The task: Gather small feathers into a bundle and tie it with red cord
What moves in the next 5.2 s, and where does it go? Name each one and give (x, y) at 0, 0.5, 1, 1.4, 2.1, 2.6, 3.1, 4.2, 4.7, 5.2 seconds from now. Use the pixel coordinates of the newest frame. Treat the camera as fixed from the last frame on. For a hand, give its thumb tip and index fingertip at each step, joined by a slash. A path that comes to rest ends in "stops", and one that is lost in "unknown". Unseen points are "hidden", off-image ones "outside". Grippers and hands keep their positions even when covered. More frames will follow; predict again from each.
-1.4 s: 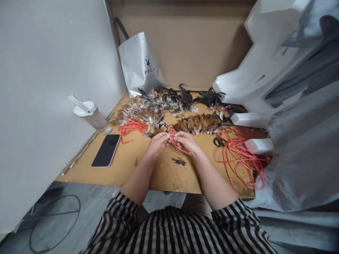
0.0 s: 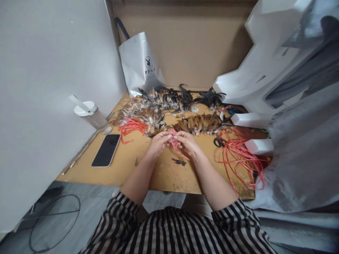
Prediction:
short piece of red plastic cord: (174, 140) (174, 139) (174, 138) (175, 138) (174, 136) (176, 135) (177, 134) (170, 131) (171, 132) (173, 133)
left hand: (172, 136)/(171, 135) (171, 136)/(170, 135) (173, 138)/(172, 138) (176, 142)/(175, 141) (173, 140)/(172, 139) (170, 137)/(168, 137) (173, 139)/(172, 140) (172, 138)/(172, 134) stops

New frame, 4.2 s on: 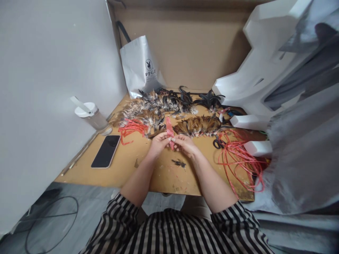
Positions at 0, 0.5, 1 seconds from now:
right hand: (173, 139)/(173, 141) (175, 139)/(177, 138) (178, 135)/(180, 136)

